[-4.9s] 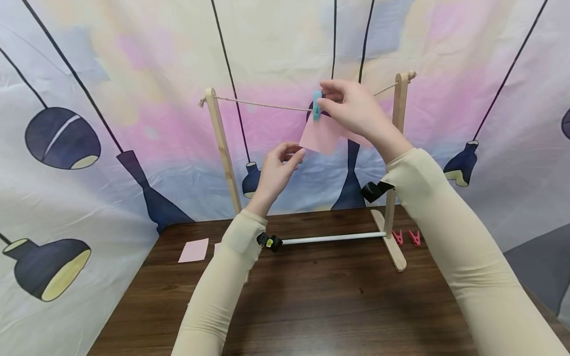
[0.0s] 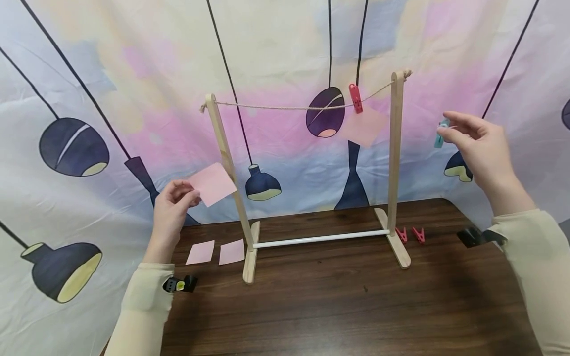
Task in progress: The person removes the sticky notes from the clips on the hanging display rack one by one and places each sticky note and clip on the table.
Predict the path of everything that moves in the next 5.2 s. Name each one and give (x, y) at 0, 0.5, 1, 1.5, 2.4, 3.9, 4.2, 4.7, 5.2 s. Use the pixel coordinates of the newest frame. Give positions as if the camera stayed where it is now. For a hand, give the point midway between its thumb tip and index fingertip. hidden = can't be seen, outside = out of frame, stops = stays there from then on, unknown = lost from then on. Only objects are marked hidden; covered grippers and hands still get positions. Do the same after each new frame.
blue clothespin: hidden (451, 162) (457, 197) (462, 222) (455, 235) (450, 237) stops
pink sticky note: hidden (193, 207) (177, 229) (173, 243) (172, 257) (172, 275) (177, 284) (179, 287) (181, 288)

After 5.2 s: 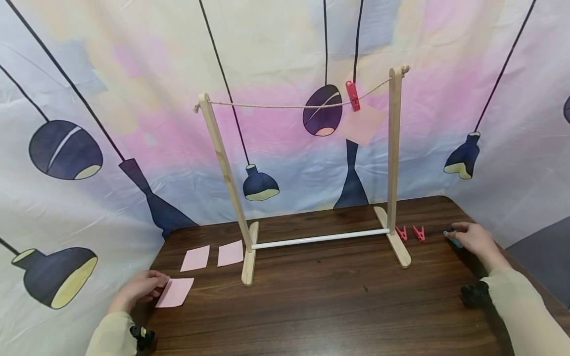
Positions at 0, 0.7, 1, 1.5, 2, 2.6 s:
left hand: (158, 281) (178, 256) (198, 244) (232, 230) (258, 211) (287, 177)

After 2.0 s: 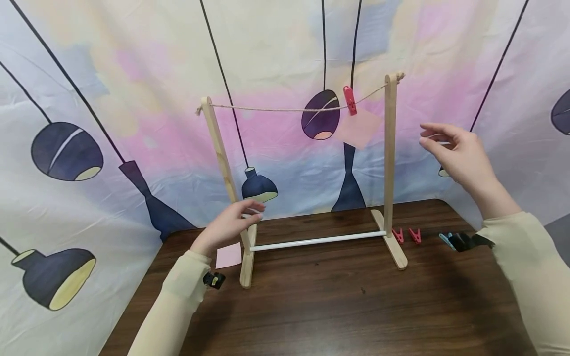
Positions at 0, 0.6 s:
left hand: (257, 213) (287, 178)
right hand: (415, 132) (393, 93)

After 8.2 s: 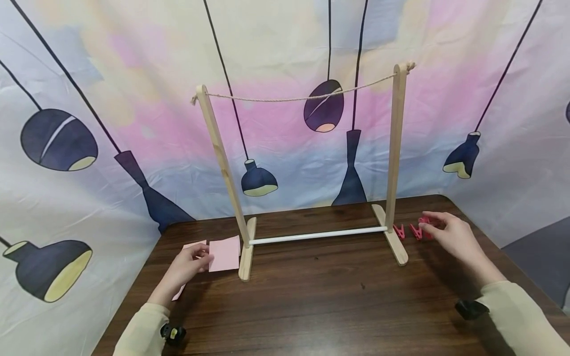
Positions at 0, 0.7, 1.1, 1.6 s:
red clothespin: (426, 227) (423, 240) (422, 245) (421, 247)
pink sticky note: (224, 255) (223, 260) (220, 265) (222, 267)
right hand: (415, 218) (412, 234) (411, 236) (410, 239)

